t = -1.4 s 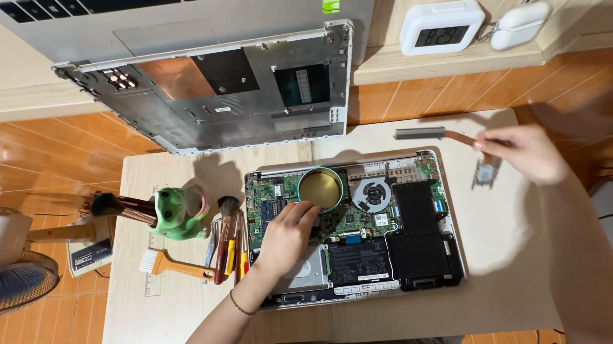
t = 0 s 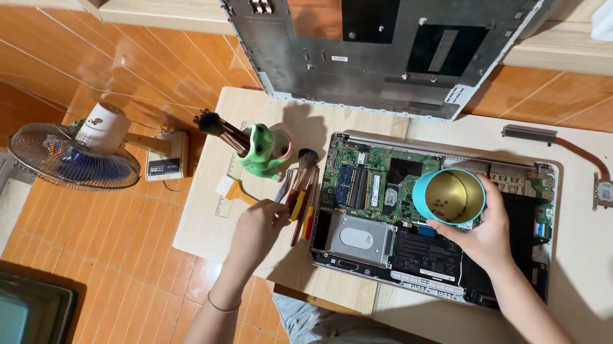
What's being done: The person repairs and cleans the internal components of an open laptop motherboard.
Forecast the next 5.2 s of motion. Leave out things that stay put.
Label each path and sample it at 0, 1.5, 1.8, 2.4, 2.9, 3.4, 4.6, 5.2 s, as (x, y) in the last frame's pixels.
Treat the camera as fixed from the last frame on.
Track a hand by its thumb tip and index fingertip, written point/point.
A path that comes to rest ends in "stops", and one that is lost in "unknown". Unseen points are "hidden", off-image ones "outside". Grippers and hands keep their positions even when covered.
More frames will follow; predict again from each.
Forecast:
teal round tin of screws: (449, 197) (447, 210) (446, 209) (448, 207) (504, 200) (496, 206) (489, 206) (487, 205)
yellow and red screwdriver: (310, 212) (310, 212) (310, 212) (308, 205) (323, 202) (413, 217) (447, 246) (448, 246)
left hand: (287, 214)/(286, 210) (306, 195)/(303, 189) (300, 205)/(294, 190) (302, 221)/(300, 205) (301, 201)/(315, 194) (406, 225)/(403, 209) (449, 260)/(450, 241) (450, 259)/(452, 240)
right hand: (432, 222)/(468, 175) (428, 233)/(463, 185) (427, 233)/(462, 185) (428, 232)/(468, 183) (467, 218)/(544, 183) (461, 219)/(530, 193) (459, 219)/(524, 196) (459, 217)/(523, 195)

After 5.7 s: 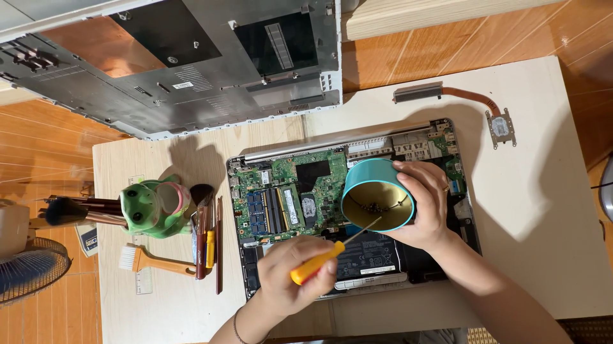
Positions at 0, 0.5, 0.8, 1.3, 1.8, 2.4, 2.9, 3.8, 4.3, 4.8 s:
teal round tin of screws: (377, 196) (379, 196) (422, 164) (489, 118) (415, 186) (393, 202) (393, 200) (418, 181) (520, 187) (515, 184)
yellow and red screwdriver: (333, 250) (315, 231) (308, 229) (305, 220) (304, 290) (363, 270) (363, 263) (318, 252) (278, 213) (286, 206)
left hand: (338, 263)/(329, 247) (307, 235)/(307, 223) (311, 243)/(301, 230) (308, 225)/(299, 218) (306, 288)/(292, 278) (372, 280)/(358, 269) (373, 273)/(357, 265) (316, 256)/(308, 250) (273, 212)/(273, 216) (281, 206)/(282, 208)
right hand: (360, 216)/(401, 177) (360, 215)/(401, 172) (393, 192)/(453, 144) (452, 144)/(523, 106) (390, 199)/(459, 160) (381, 211)/(426, 190) (381, 207)/(423, 188) (398, 208)/(454, 163) (498, 207)/(557, 172) (377, 193)/(367, 180)

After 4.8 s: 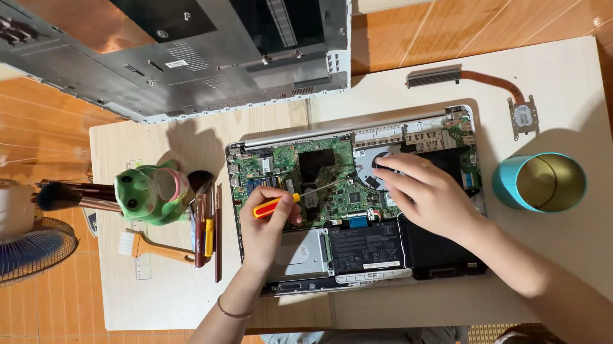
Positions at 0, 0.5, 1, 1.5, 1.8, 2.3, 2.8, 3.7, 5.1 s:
right hand: (389, 188)/(379, 175) (361, 182)/(361, 175) (365, 184)/(352, 176) (361, 183)/(351, 173) (359, 181)/(352, 174) (358, 182)/(350, 172) (361, 185)/(349, 177) (362, 186)/(355, 178) (365, 186)/(358, 179)

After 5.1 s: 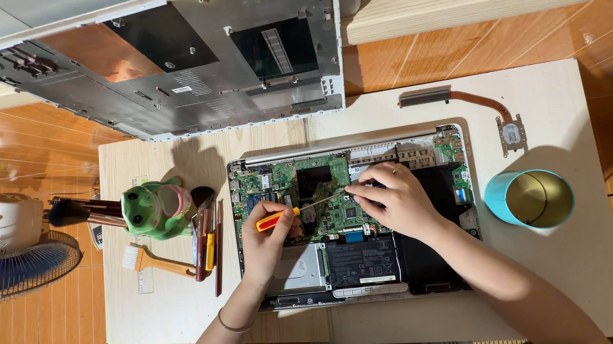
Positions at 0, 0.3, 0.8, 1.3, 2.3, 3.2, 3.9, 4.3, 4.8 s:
teal round tin of screws: (531, 199) (531, 199) (531, 199) (531, 199) (531, 199) (531, 199) (472, 229) (380, 278) (370, 296)
yellow and red screwdriver: (293, 212) (294, 213) (295, 214) (294, 213) (291, 222) (284, 225) (290, 263) outside outside
left hand: (289, 213)/(288, 213) (289, 214)/(289, 214) (292, 214)/(290, 216) (291, 214)/(289, 215) (290, 222)/(284, 224) (281, 227)/(279, 230) (281, 264)/(277, 265) outside outside
right hand: (357, 199)/(349, 193) (356, 207)/(345, 198) (356, 204)/(351, 200) (355, 206)/(342, 196) (355, 203)/(351, 199) (476, 212)/(507, 161) (452, 248)/(539, 196) (371, 305)/(422, 243) (359, 324)/(407, 291)

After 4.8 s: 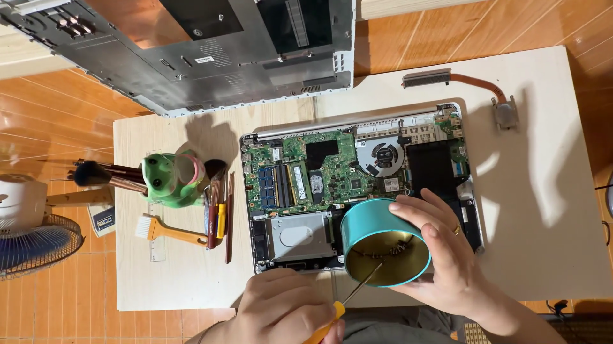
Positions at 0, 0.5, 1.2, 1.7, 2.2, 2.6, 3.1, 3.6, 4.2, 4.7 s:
teal round tin of screws: (386, 244) (383, 243) (460, 212) (529, 181) stops
yellow and red screwdriver: (336, 310) (340, 300) (304, 283) (302, 198) (304, 187) (305, 186) (306, 187) (291, 193) (277, 199) (276, 200)
left hand: (343, 316)/(324, 312) (344, 306)/(337, 299) (307, 290)/(295, 282) (300, 202)/(294, 201) (304, 188)/(298, 189) (305, 188)/(299, 188) (306, 189)/(300, 190) (291, 196)/(286, 196) (275, 203)/(270, 203) (273, 203)/(268, 202)
right hand: (372, 277)/(428, 225) (369, 280)/(421, 230) (434, 244)/(500, 180) (500, 200)/(580, 171) (383, 170)/(378, 158) (365, 166)/(360, 157) (355, 173)/(347, 163) (357, 175)/(347, 167) (355, 175)/(345, 166) (350, 166)/(348, 163)

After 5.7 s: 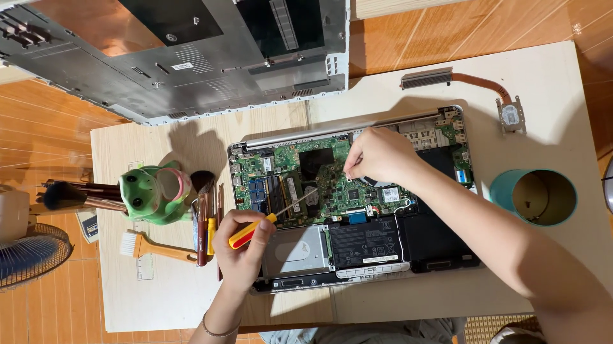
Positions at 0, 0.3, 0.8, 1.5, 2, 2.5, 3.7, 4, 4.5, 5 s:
yellow and red screwdriver: (269, 219) (269, 219) (270, 218) (271, 218) (271, 218) (283, 210) (315, 198) (318, 197) (334, 181) (340, 181)
left hand: (266, 223)/(262, 221) (265, 223)/(261, 221) (266, 221)/(262, 220) (268, 222)/(265, 220) (268, 221)/(265, 220) (280, 213)/(274, 210) (321, 200)/(311, 197) (324, 199)/(313, 195) (347, 182)/(330, 178) (354, 183)/(337, 178)
right hand: (350, 178)/(349, 173) (353, 178)/(349, 173) (354, 173)/(350, 173) (350, 175)/(350, 174) (349, 174)/(349, 171) (351, 176)/(347, 173) (358, 179)/(355, 173) (364, 183)/(363, 180) (364, 185)/(356, 179) (363, 184)/(357, 177)

